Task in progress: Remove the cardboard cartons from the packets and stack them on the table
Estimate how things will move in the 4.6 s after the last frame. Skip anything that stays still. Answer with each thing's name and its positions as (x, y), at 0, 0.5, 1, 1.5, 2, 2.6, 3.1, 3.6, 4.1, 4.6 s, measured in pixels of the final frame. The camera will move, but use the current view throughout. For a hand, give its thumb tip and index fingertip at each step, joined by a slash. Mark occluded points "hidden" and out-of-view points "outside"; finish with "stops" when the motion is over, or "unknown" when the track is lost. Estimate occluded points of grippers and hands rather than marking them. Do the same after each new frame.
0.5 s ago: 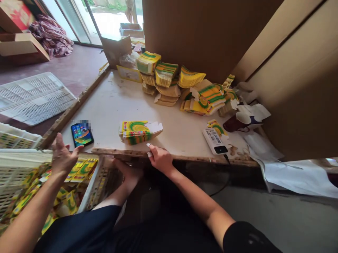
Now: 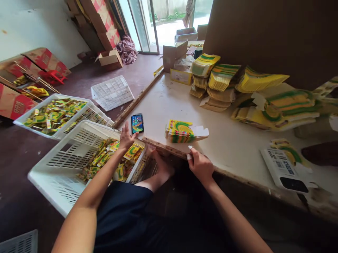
flat yellow and green cardboard carton: (184, 129) (184, 129) (184, 129) (184, 129) (184, 129) (184, 129) (184, 129) (184, 129) (184, 127) (177, 145)
left hand: (138, 132)/(127, 120) (144, 132)/(129, 119) (145, 130)/(126, 117) (145, 131)/(128, 116) (142, 130)/(125, 115) (140, 130)/(129, 113) (141, 129)/(130, 111) (140, 126)/(126, 109) (159, 156)/(156, 135) (176, 176)/(174, 157)
right hand: (190, 154)/(189, 148) (191, 153)/(189, 148) (191, 154)/(189, 148) (191, 153)/(189, 148) (191, 153)/(189, 148) (191, 153)/(190, 148) (191, 153)/(190, 148) (191, 155)/(190, 149) (189, 132)/(189, 125) (188, 154)/(188, 144)

